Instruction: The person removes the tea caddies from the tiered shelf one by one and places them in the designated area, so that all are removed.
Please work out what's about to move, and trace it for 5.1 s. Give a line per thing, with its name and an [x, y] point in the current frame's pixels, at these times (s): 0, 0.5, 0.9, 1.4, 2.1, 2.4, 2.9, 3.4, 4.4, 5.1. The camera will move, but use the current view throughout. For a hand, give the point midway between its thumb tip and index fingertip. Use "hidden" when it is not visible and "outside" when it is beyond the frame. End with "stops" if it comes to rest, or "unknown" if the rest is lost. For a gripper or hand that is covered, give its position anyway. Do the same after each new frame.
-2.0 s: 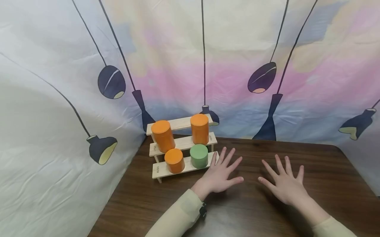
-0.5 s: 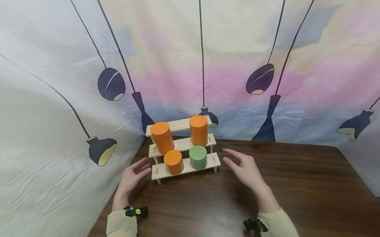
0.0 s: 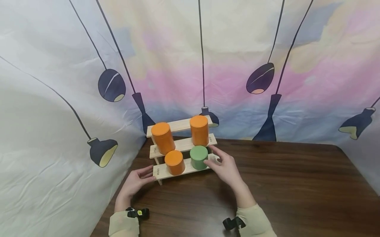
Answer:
short green tea caddy: [199, 157] [199, 157] [199, 157] [199, 157] [199, 158] [199, 157] [199, 158] [200, 157] [225, 156] [236, 153]
right hand: [202, 153] [198, 156] [198, 155] [198, 155] [195, 158] [195, 159] [197, 158] [198, 158] [224, 156] [236, 151]

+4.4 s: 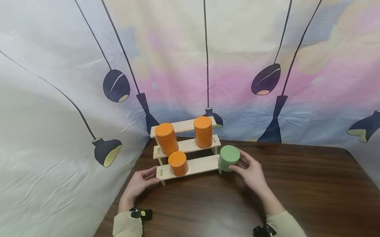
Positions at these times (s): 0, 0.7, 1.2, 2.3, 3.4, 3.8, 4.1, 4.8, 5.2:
short green tea caddy: [229, 158] [240, 155] [237, 151] stops
right hand: [228, 158] [240, 152] [237, 149] [237, 150] [241, 146] [248, 143] [247, 144] [218, 150] [199, 159]

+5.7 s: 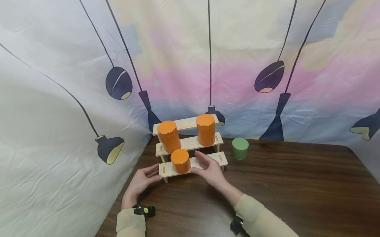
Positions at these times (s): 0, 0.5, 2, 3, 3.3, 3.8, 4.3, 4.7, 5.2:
right hand: [188, 161] [181, 160] [177, 160] [178, 160] [178, 161] [178, 161] [179, 161] [179, 162] [183, 164]

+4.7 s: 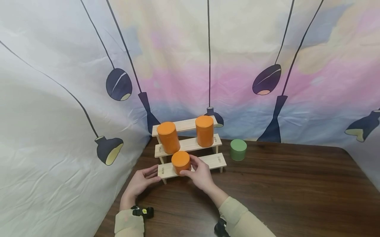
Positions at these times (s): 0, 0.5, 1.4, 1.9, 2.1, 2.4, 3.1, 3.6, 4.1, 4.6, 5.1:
short orange tea caddy: [181, 163] [184, 166] [218, 164] [235, 156] [238, 152] [243, 148] [255, 145] [258, 146] [260, 149] [258, 152] [256, 154]
right hand: [178, 163] [182, 165] [217, 162] [235, 155] [238, 152] [243, 148] [254, 146] [257, 147] [260, 150] [258, 152] [255, 155]

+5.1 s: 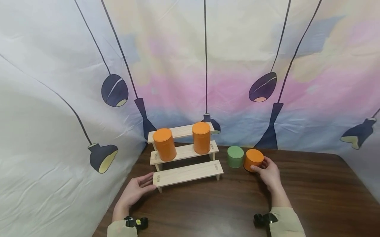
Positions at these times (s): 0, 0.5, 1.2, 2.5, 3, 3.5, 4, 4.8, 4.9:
right hand: [253, 162] [252, 162] [251, 162] [259, 159] [261, 157] [260, 156] [248, 156] [221, 154] [219, 153]

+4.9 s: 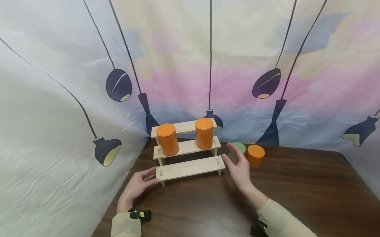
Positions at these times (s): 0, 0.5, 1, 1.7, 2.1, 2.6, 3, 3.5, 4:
right hand: [221, 149] [211, 143] [205, 137] [203, 132] stops

